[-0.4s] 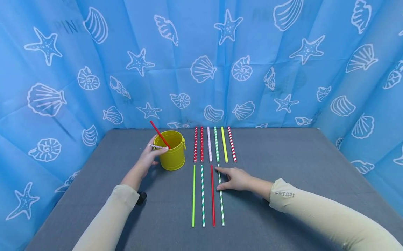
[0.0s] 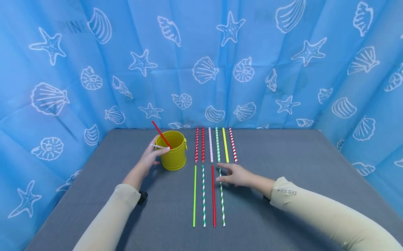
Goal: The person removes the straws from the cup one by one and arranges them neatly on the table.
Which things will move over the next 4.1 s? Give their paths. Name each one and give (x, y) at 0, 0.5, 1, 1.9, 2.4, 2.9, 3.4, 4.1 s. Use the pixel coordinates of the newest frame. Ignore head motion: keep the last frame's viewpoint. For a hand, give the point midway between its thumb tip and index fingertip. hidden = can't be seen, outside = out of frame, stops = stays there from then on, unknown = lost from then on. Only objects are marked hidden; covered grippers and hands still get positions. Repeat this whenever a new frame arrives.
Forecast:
solid red straw: (164, 139) (164, 139) (164, 139) (164, 139) (164, 137) (166, 133) (182, 112) (220, 133)
right hand: (220, 172) (199, 142) (177, 133) (164, 133) (164, 132) (165, 125) (186, 94) (223, 114)

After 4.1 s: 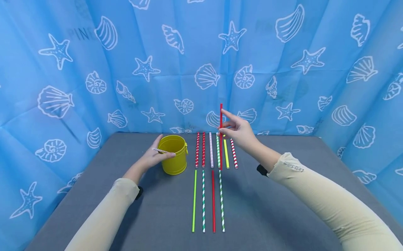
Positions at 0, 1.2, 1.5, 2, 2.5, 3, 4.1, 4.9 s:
solid red straw: (221, 137) (236, 166) (236, 178) (237, 191) (237, 198) (237, 199) (234, 201) (233, 201)
right hand: (224, 119) (237, 148) (237, 157) (235, 171) (234, 178) (233, 179) (232, 184) (222, 161)

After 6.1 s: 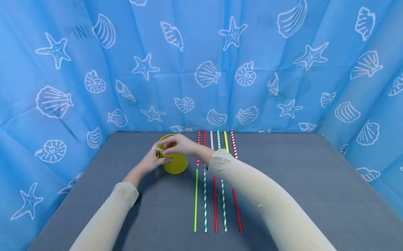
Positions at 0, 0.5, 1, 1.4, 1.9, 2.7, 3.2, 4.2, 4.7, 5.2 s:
white patterned straw: (165, 151) (166, 150) (174, 144) (183, 127) (195, 123) (223, 138) (228, 146) (242, 176) (247, 198) (247, 200)
right hand: (165, 150) (166, 151) (174, 137) (188, 114) (204, 100) (227, 114) (232, 122) (243, 151) (242, 171) (241, 177)

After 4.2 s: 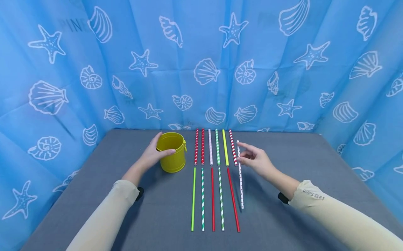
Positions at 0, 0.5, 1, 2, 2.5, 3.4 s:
white patterned straw: (241, 176) (245, 197) stops
right hand: (241, 151) (241, 170) (239, 176) (239, 182) (243, 181) (235, 188)

